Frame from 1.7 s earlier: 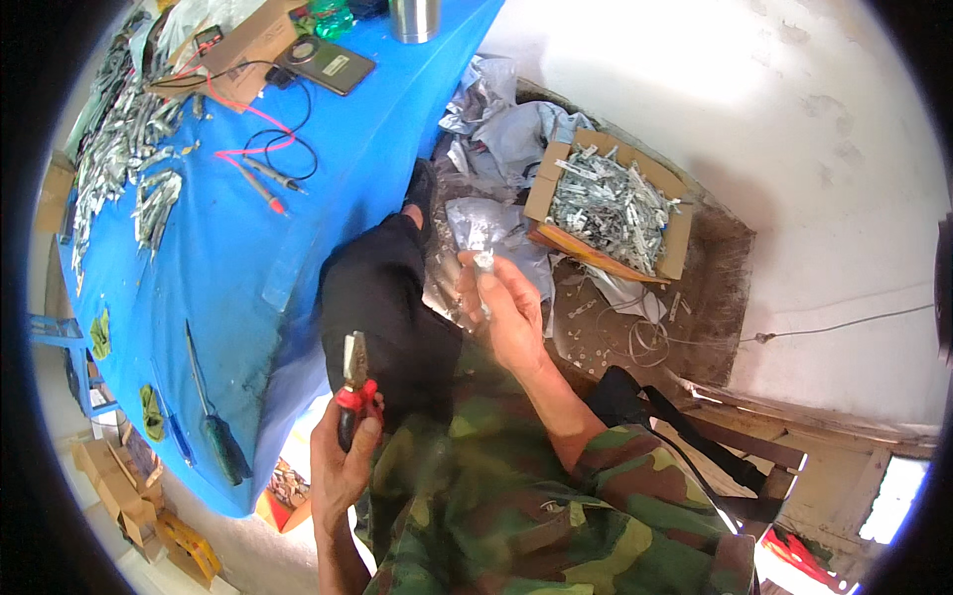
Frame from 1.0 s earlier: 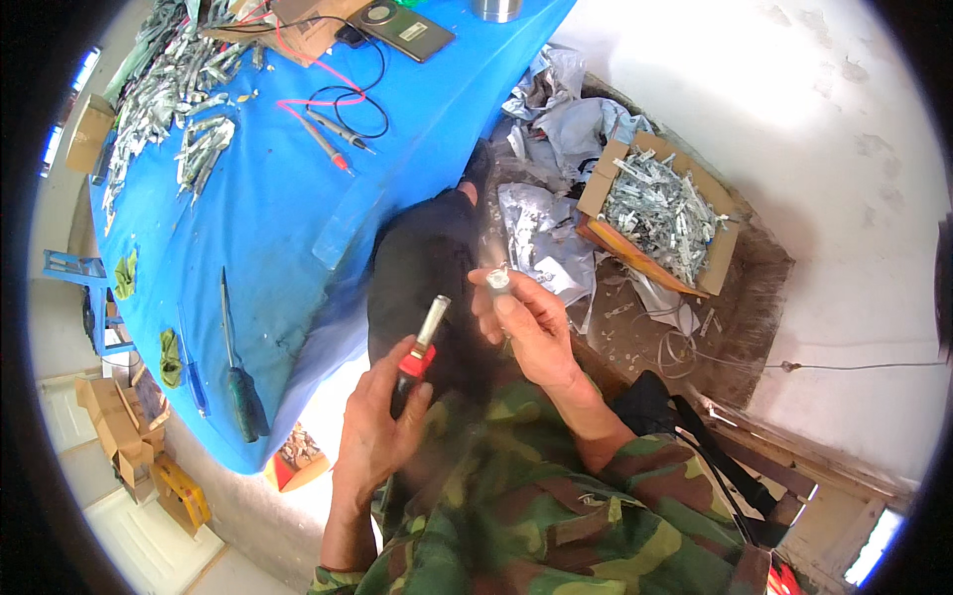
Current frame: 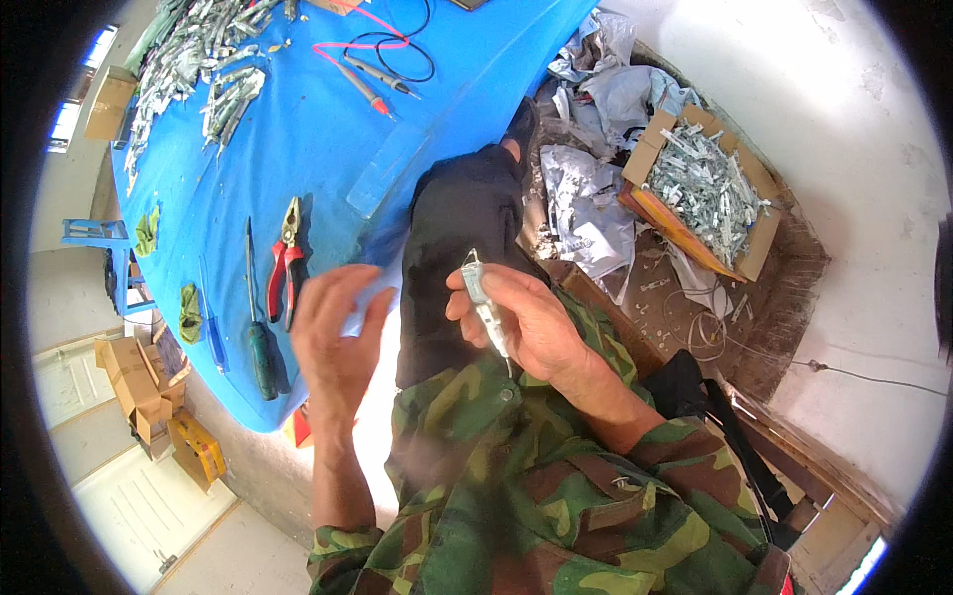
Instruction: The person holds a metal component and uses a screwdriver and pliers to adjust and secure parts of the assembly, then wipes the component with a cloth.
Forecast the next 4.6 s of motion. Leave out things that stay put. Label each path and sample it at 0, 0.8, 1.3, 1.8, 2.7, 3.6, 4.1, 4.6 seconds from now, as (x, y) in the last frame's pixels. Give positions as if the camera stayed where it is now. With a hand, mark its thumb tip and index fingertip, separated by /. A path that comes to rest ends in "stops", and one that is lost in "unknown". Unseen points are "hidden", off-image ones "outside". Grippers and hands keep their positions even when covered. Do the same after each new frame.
gray cylindrical metal component with prongs: (475, 283) (477, 305) (442, 319) (423, 308) (425, 286) (437, 272) (442, 285) (438, 299)
whitish cylindrical end piece: (494, 330) (439, 317) (417, 329) (401, 319) (395, 318) (405, 305) (399, 308) (394, 304)
left hand: (383, 296)/(371, 276) (431, 330)/(425, 309) (417, 344)/(411, 322) (408, 330)/(397, 312) (395, 327)/(389, 332) (416, 310)/(410, 306) (419, 309)/(414, 305) (414, 308)/(411, 296)
right hand: (488, 275)/(452, 280) (478, 316)/(465, 283) (448, 330)/(441, 306) (429, 321)/(433, 301) (424, 305)/(438, 284) (441, 290)/(438, 270) (443, 300)/(437, 278) (443, 313)/(432, 284)

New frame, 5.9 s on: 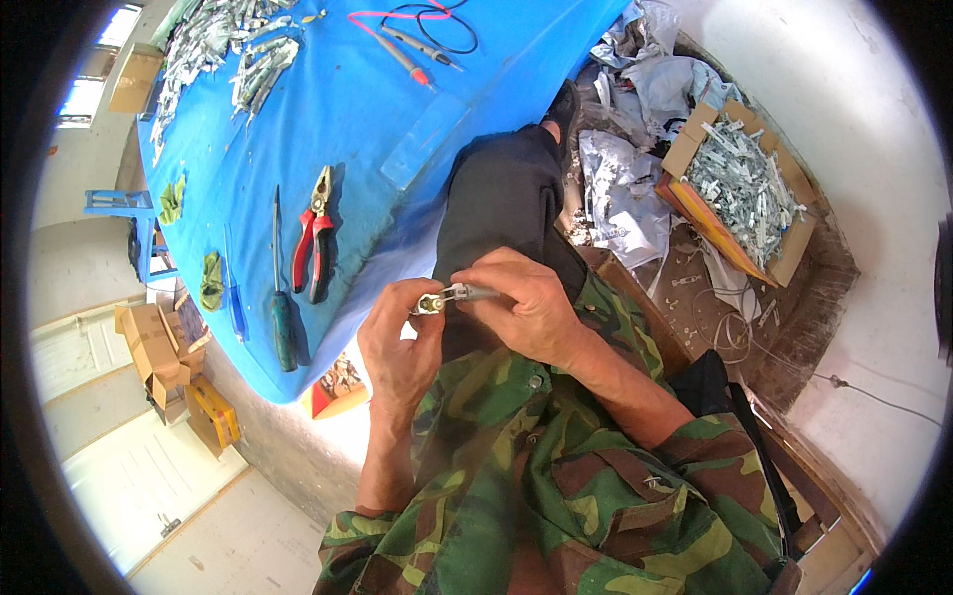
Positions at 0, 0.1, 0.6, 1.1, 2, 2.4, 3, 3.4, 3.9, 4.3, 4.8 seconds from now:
gray cylindrical metal component with prongs: (471, 292) (471, 292) (473, 291) (474, 293) (484, 275) (481, 278) (488, 270) (470, 271) (486, 264) (465, 254) (395, 252)
whitish cylindrical end piece: (427, 305) (426, 304) (424, 301) (426, 299) (425, 285) (411, 284) (301, 278) (241, 249) hidden hidden hidden
left hand: (432, 300)/(432, 287) (430, 301)/(430, 286) (433, 295)/(432, 287) (440, 293)/(436, 287) (435, 296)/(428, 273) (417, 295)/(408, 272) (310, 283)/(310, 256) (238, 248)/(246, 215) (515, 193)/(477, 121) (270, 299)/(258, 287) (292, 328)/(274, 322)
right hand: (470, 303)/(459, 276) (467, 303)/(458, 277) (467, 303)/(462, 274) (467, 306)/(459, 279) (472, 295)/(470, 271) (471, 296)/(472, 264) (479, 287)/(478, 258) (462, 288)/(462, 261) (470, 275)/(472, 247) (457, 273)/(454, 246) (394, 267)/(393, 243)

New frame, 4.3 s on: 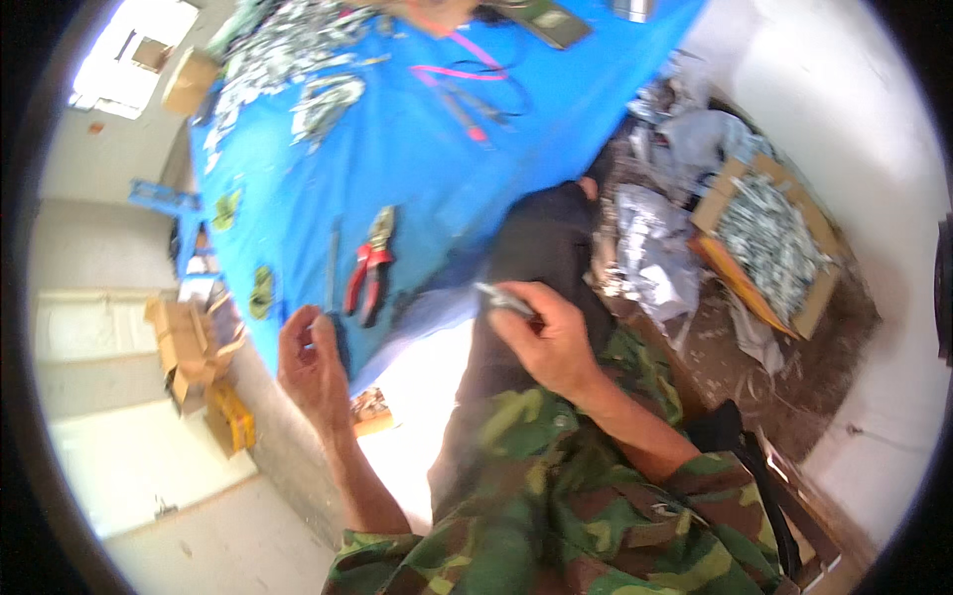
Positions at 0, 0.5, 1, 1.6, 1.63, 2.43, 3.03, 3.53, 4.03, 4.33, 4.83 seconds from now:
green-handled screwdriver: (332, 290) (332, 290) (305, 330) (333, 367) (333, 367) (313, 358) (318, 356) (325, 357) (324, 356) (318, 354) (304, 331)
gray cylindrical metal component with prongs: (506, 300) (442, 293) (438, 279) (445, 276) (446, 276) (438, 281) stops
left hand: (320, 322)/(309, 309) (334, 351)/(317, 343) (321, 362)/(314, 355) (341, 411)/(326, 384) (341, 411)/(326, 384) (316, 409)/(305, 377) (316, 408)/(304, 374) (323, 408)/(312, 376) (322, 408)/(311, 375) (315, 406)/(305, 373) (297, 382)/(294, 346)
right hand: (498, 317)/(497, 292) (440, 306)/(442, 284) (435, 290)/(437, 273) (442, 286)/(443, 267) (442, 287)/(443, 268) (436, 291)/(437, 270) (434, 290)/(438, 272) (432, 289)/(439, 275) stops

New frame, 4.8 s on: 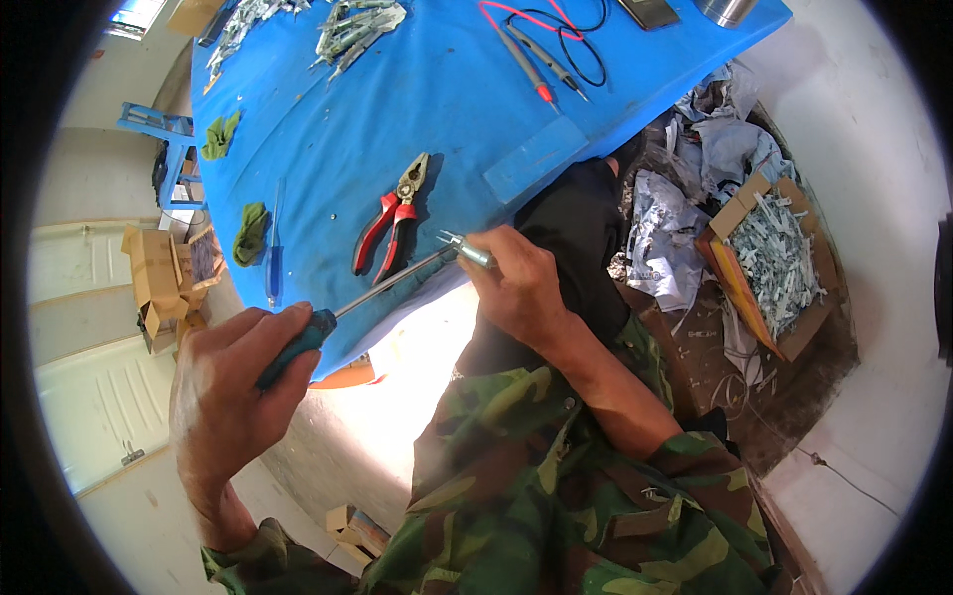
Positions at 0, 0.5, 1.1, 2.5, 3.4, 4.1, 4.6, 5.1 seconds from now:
green-handled screwdriver: (334, 315) (342, 304) (355, 311) (362, 330) (339, 331) (357, 376) (364, 372) (371, 359)
gray cylindrical metal component with prongs: (472, 251) (469, 247) (470, 243) (458, 250) (477, 264) (468, 263) (468, 263) (464, 269)
left hand: (301, 359)/(300, 316) (316, 344)/(312, 311) (332, 360)/(323, 323) (339, 379)/(334, 338) (337, 373)/(321, 340) (354, 406)/(340, 375) (362, 400)/(348, 371) (370, 388)/(355, 360)
right hand: (464, 260)/(472, 245) (463, 252)/(476, 243) (460, 249)/(475, 240) (455, 267)/(476, 268) (467, 279)/(483, 277) (460, 277)/(475, 276) (461, 279)/(470, 273) (466, 288)/(466, 278)

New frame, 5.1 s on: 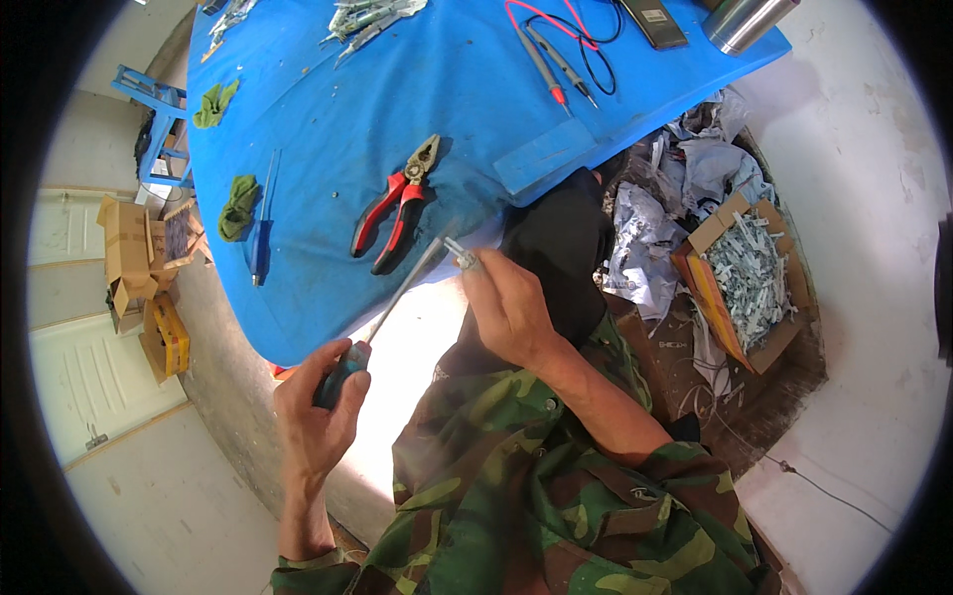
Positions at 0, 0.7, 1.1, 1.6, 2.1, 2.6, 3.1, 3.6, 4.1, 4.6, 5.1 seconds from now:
green-handled screwdriver: (366, 341) (302, 245) stops
gray cylindrical metal component with prongs: (465, 257) (465, 290) (457, 297) (455, 297) (460, 298) (454, 306) (458, 303) (449, 306) (448, 307) (450, 301) (466, 286)
left hand: (359, 372)/(344, 343) (306, 274)/(286, 253) (440, 284)/(439, 275) (446, 275)/(437, 289) (441, 275)/(441, 294) (422, 273)/(439, 291) (413, 281)/(428, 275) (412, 288)/(412, 274) (415, 288)/(410, 277) (415, 285)/(410, 278) (379, 305)/(369, 290)
right hand: (467, 276)/(466, 266) (477, 290)/(452, 319) (467, 300)/(449, 325) (465, 295)/(454, 324) (476, 292)/(464, 331) (462, 309)/(460, 335) (451, 315)/(447, 307) (442, 317)/(444, 291) (443, 319)/(444, 288) (445, 312)/(441, 285) (459, 297)/(450, 281)

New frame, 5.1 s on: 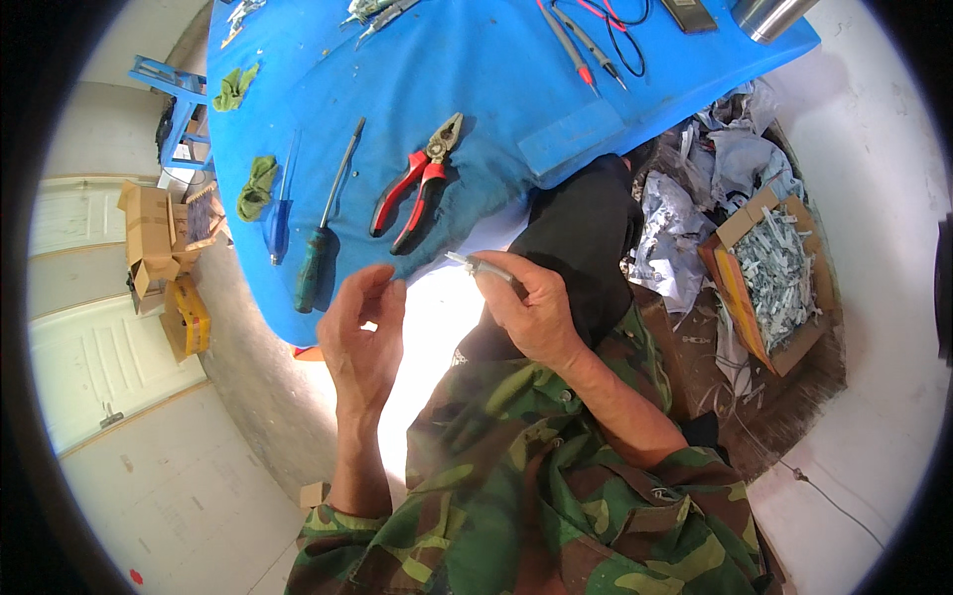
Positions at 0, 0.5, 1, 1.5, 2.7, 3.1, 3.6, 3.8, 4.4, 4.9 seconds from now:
red and black pliers: (426, 168) (426, 168) (426, 168) (426, 168) (465, 298) (461, 304) (461, 294) (462, 291) (455, 300) (444, 308)
gray cylindrical metal component with prongs: (487, 269) (485, 253) (488, 250) (491, 244) (503, 236) (507, 240) (506, 241) (505, 240) (499, 249) (499, 245)
left hand: (397, 287)/(387, 271) (325, 267)/(300, 253) (298, 252)/(279, 244) (399, 239)/(367, 216) (472, 359)/(474, 310) (467, 353)/(467, 308) (446, 336)/(434, 285) (446, 334)/(431, 282) (449, 332)/(434, 296) (449, 342)/(438, 311)
right hand: (479, 280)/(471, 263) (497, 262)/(482, 257) (501, 256)/(484, 257) (500, 250)/(484, 251) (511, 249)/(498, 237) (509, 249)/(495, 234) (501, 254)/(493, 238) (501, 254)/(493, 239) (495, 261)/(494, 235) (496, 256)/(490, 247)

